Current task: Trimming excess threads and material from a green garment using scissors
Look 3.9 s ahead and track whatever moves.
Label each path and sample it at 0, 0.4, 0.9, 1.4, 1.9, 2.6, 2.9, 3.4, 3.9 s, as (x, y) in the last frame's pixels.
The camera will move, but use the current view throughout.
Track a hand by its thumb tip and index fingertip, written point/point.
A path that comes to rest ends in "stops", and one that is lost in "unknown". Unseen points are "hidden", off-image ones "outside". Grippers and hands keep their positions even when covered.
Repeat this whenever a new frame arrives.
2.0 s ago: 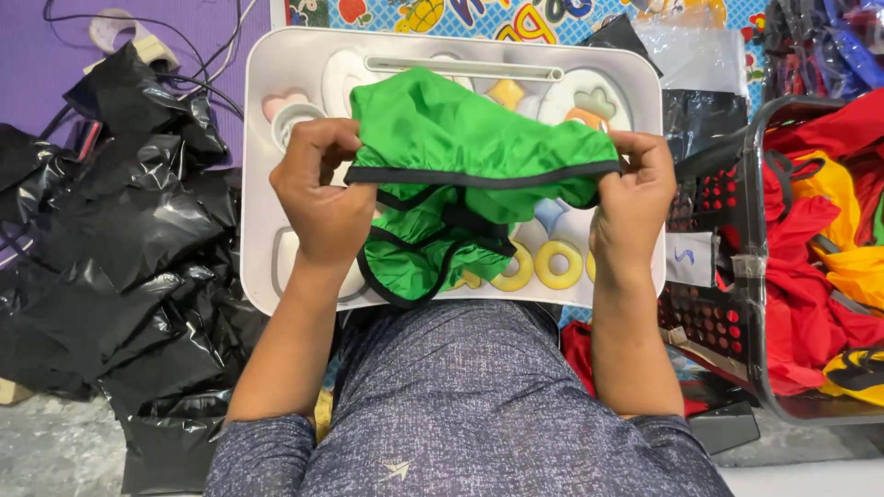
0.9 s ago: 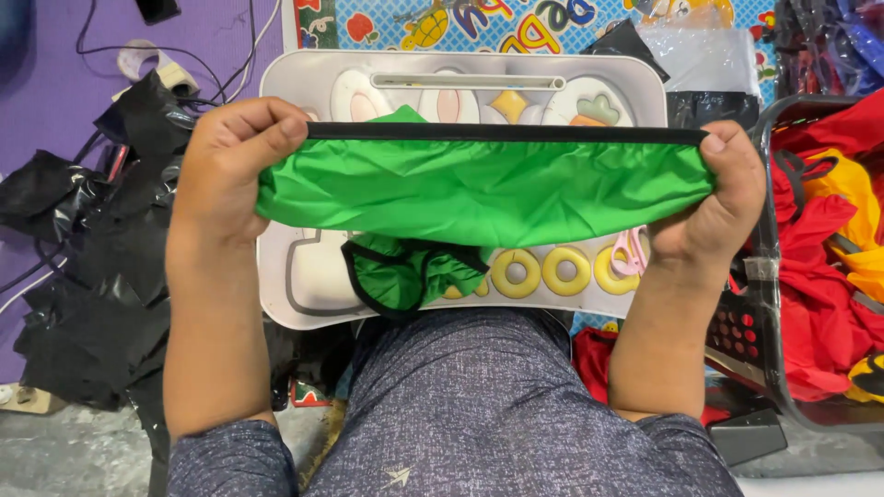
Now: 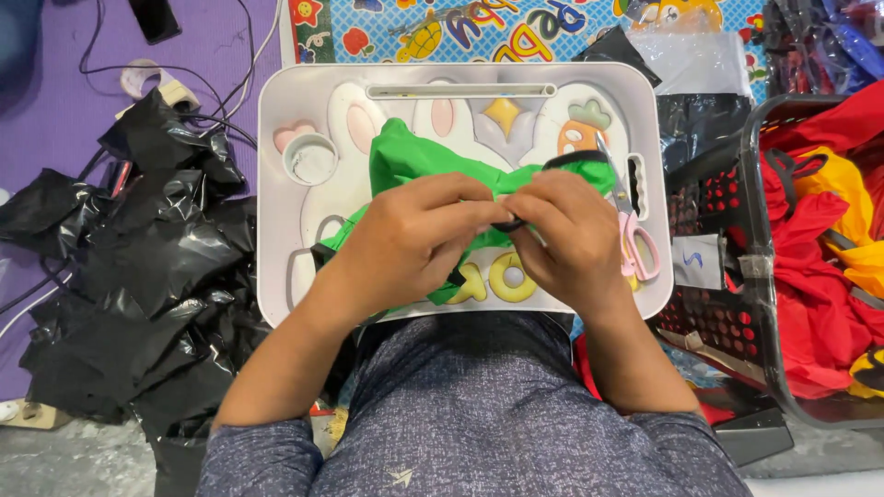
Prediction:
green garment with black trim: (449, 166) (520, 195) (481, 197) (457, 209) (442, 207) (452, 206) (462, 208) (455, 189) (464, 183)
left hand: (481, 221)/(508, 212) (383, 223)/(383, 199) (403, 204)/(387, 195) (409, 213)/(409, 196) (396, 200)/(410, 187) (416, 214)/(415, 208) (435, 216)/(433, 211) (440, 209)/(451, 226) (467, 224)/(462, 198)
right hand: (516, 207)/(511, 204) (714, 176)/(706, 170) (642, 164)/(649, 150) (774, 161)/(840, 132) (484, 187)/(490, 182) (724, 142)/(808, 124) (623, 196)/(627, 189) (495, 213)/(490, 191) (483, 219)/(493, 201)

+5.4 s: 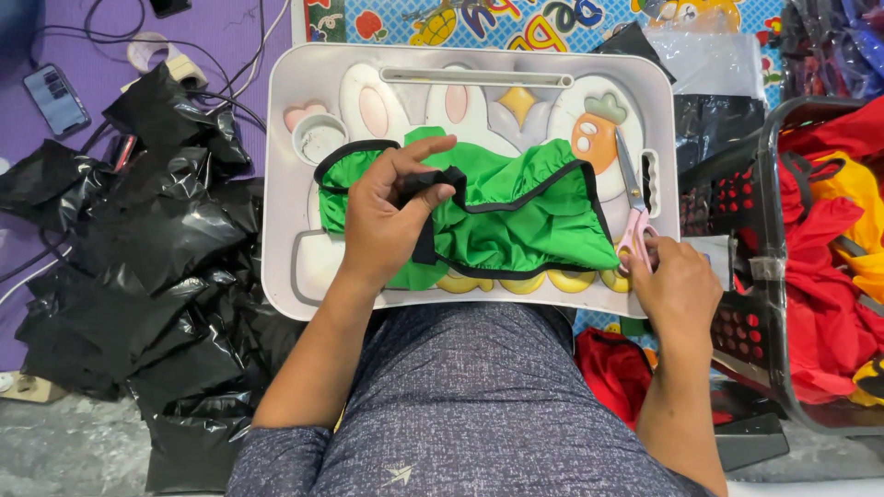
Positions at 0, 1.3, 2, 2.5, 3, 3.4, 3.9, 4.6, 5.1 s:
green garment with black trim: (477, 214) (466, 224) (458, 226) stops
pink-handled scissors: (637, 207) (540, 239) (542, 241) (549, 242) (542, 249) (542, 245) (537, 249) (549, 244) (549, 244)
left hand: (451, 188)/(426, 183) (457, 207)/(458, 191) (455, 209)/(458, 194) (449, 207)/(455, 193) (449, 204)/(453, 194) (448, 205)/(452, 196) (445, 204)/(443, 188) (448, 202)/(450, 181) (446, 196)/(448, 177)
right hand: (627, 258)/(651, 243) (563, 294)/(573, 264) (565, 289)/(572, 265) (567, 296)/(576, 272) (560, 301)/(568, 277) (564, 294)/(570, 277) (551, 307)/(566, 282) (561, 302)/(576, 280) (560, 302)/(573, 280)

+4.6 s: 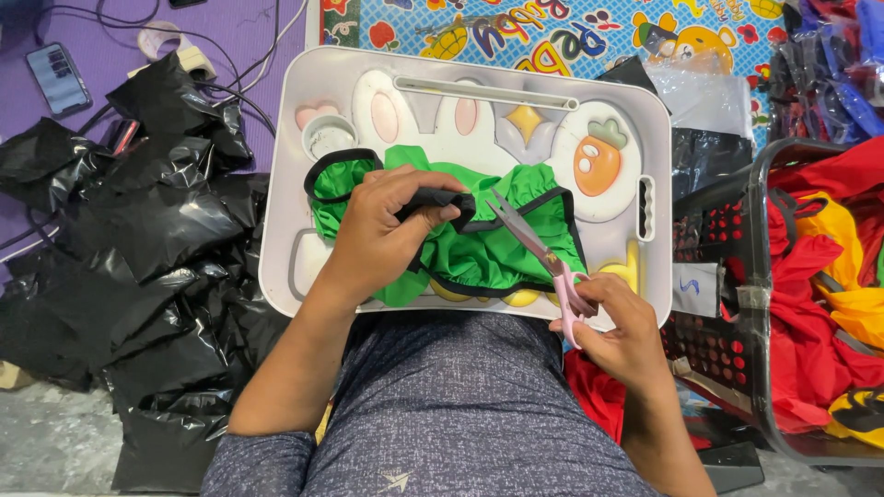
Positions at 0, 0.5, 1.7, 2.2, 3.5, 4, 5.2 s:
green garment with black trim: (463, 235) (464, 234) (461, 229) (461, 229) (478, 236) (486, 235) (474, 234)
pink-handled scissors: (550, 260) (550, 259) (537, 253) (552, 255) (586, 141) (556, 112) (526, 253)
left hand: (459, 211)/(463, 191) (458, 204)/(462, 186) (452, 194)/(455, 171) (455, 189)/(433, 191) (473, 217)/(478, 205) (496, 223)/(507, 170) (454, 187)/(449, 185)
right hand: (557, 318)/(573, 297) (556, 317)/(570, 297) (558, 317)/(561, 290) (567, 314)/(575, 291) (497, 209)/(541, 189) (501, 182)/(524, 174) (537, 310)/(548, 286)

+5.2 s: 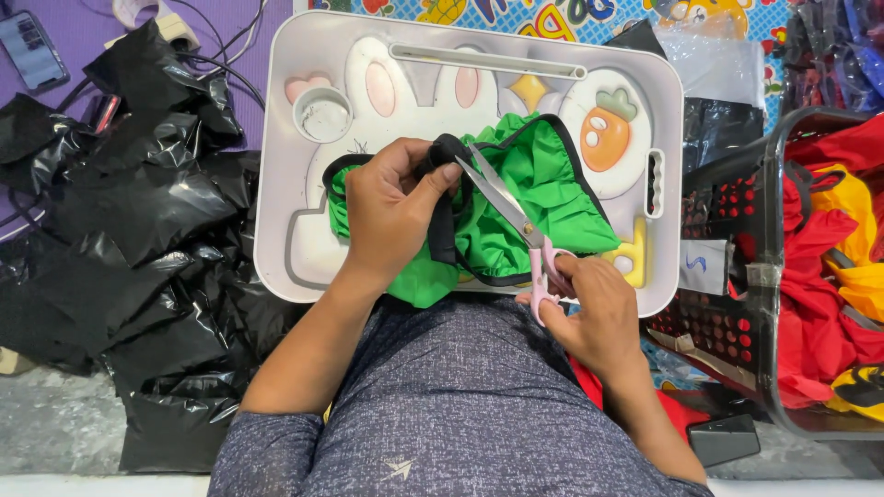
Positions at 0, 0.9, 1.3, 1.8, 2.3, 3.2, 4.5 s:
pink-handled scissors: (530, 232) (542, 221) (551, 219) (546, 224) (555, 219) (634, 194) (628, 205)
left hand: (455, 163)/(450, 162) (458, 172)/(455, 164) (460, 173)/(460, 169) (463, 177)/(463, 172) (462, 180)/(461, 174) (448, 163)/(454, 140) (457, 156)/(433, 147)
right hand: (542, 291)/(553, 267) (563, 284)/(571, 265) (568, 281)/(573, 260) (565, 286)/(572, 261) (578, 276)/(581, 259) (607, 260)/(627, 247) (630, 257)/(642, 244)

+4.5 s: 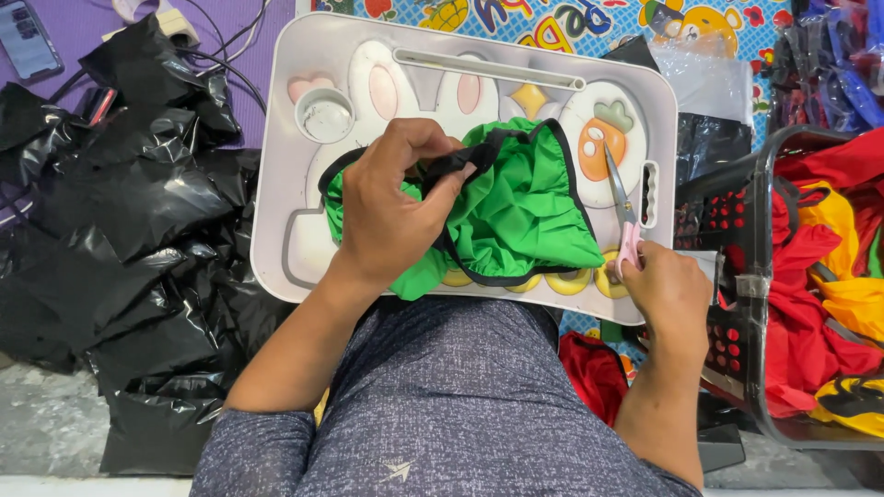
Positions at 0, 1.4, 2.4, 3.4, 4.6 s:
green garment with black trim: (477, 207) (495, 240) (473, 216) (471, 223) (508, 216)
pink-handled scissors: (624, 214) (640, 203) stops
left hand: (465, 159)/(443, 149) (505, 205)/(512, 181) (475, 183)/(478, 179) (462, 200)/(459, 216) (549, 214)/(528, 164)
right hand: (625, 266)/(637, 253) (515, 228)/(524, 224) (524, 204)/(524, 207) (519, 215)/(516, 192) (553, 200)/(556, 189)

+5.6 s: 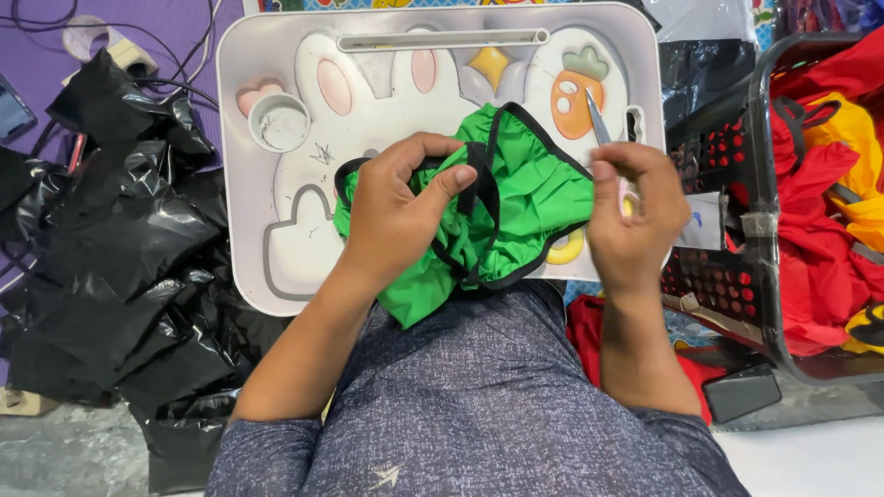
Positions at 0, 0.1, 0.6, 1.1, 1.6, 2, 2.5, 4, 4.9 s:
green garment with black trim: (467, 214) (464, 211) (462, 214) (462, 217) (459, 225) stops
pink-handled scissors: (602, 135) (602, 135) (617, 177) (594, 199) (540, 210) (539, 210) (560, 208) (543, 220) (535, 223)
left hand: (468, 169)/(465, 153) (460, 160)/(457, 145) (458, 151)/(461, 143) (463, 164)/(470, 158) (465, 177)/(476, 162) (466, 180)/(475, 172) (458, 173)/(472, 164) (462, 187)/(470, 170) (453, 184)/(462, 168)
right hand: (600, 157)/(602, 153) (636, 175)/(651, 169) (616, 226)/(634, 221) (570, 275)/(602, 228) (557, 273)/(580, 237) (566, 271)/(581, 242) (556, 276)/(587, 246) (578, 270)/(592, 243) (558, 271)/(575, 249)

